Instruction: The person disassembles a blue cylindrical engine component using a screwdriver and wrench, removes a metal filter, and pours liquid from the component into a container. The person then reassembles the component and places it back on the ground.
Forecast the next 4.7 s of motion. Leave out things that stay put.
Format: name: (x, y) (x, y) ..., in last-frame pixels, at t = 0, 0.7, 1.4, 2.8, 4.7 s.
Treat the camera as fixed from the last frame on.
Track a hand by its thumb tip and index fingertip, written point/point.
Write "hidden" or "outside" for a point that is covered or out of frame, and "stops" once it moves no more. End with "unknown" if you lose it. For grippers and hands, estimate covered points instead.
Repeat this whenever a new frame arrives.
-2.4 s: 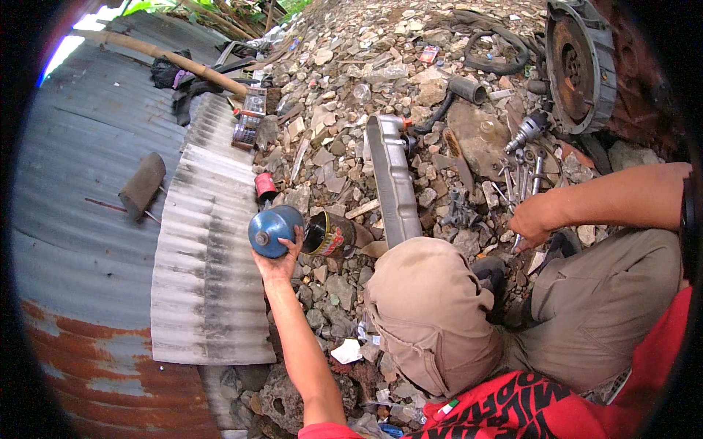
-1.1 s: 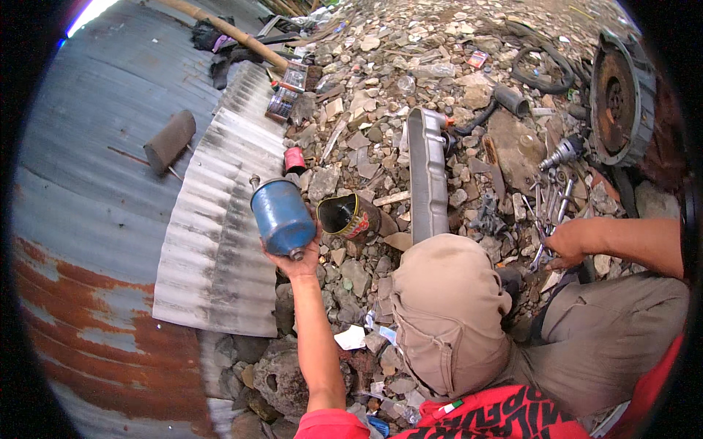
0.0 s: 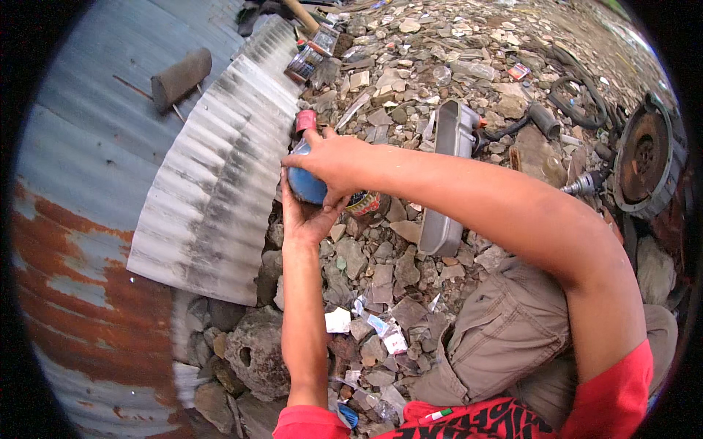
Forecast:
blue cylindrical oil filter housing: (306, 180) (322, 169) (309, 155) (293, 132) (287, 129)
left hand: (283, 170)/(314, 161) (299, 175)/(341, 163) (354, 172)/(306, 141) (332, 152)/(278, 133) (325, 147)/(269, 125)
right hand: (337, 200)/(286, 162) (348, 186)/(304, 145) (329, 177)/(299, 135) (302, 166)/(295, 104) (301, 164)/(282, 104)

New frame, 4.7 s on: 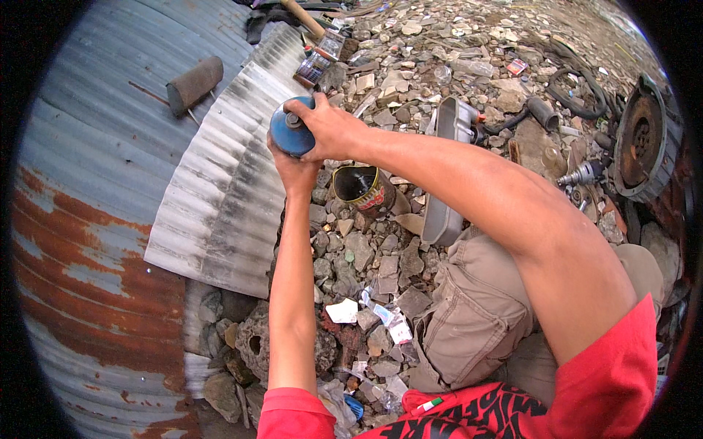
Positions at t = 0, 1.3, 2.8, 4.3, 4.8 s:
blue cylindrical oil filter housing: (293, 127) (291, 128) (339, 145) (621, 128) (606, 241)
left hand: (328, 143)/(278, 124) (326, 143)/(270, 125) (322, 138)/(339, 143) (557, 53)/(582, 105) (604, 197)/(595, 224)
right hand: (307, 157)/(288, 105) (306, 157)/(283, 107) (498, 168)/(498, 146) (643, 187)/(635, 186) (647, 247)/(643, 267)

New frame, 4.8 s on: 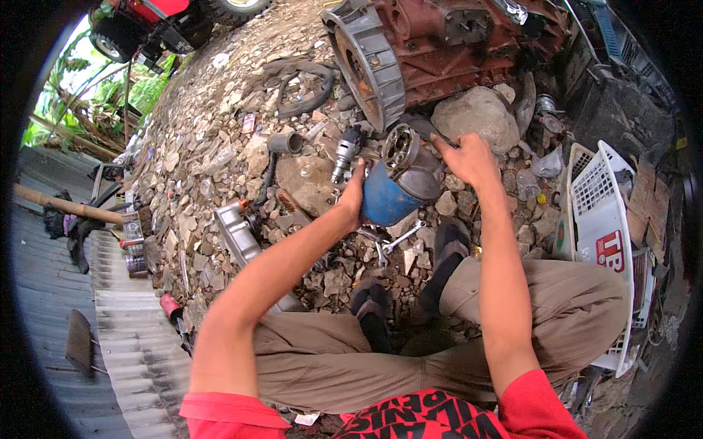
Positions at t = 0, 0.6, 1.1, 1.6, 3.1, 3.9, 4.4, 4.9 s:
blue cylindrical oil filter housing: (398, 184) (432, 198) (439, 194) stops
silver wrench: hidden hidden hidden hidden (348, 207) (368, 184) (393, 183) (383, 199)
left hand: (362, 158)/(386, 177) (398, 191)/(411, 198) (420, 196)/(408, 200) (425, 195)/(413, 195) (354, 206)/(340, 205) (355, 181)/(346, 186) (372, 179)/(371, 185) (371, 192)/(366, 197)
right hand: (436, 141)/(457, 153) (460, 151)/(474, 154) (465, 156)/(477, 160) (477, 167)/(483, 173) (414, 180)/(419, 180) (409, 179)/(415, 175) (409, 178)/(411, 190) (394, 203)/(391, 209)

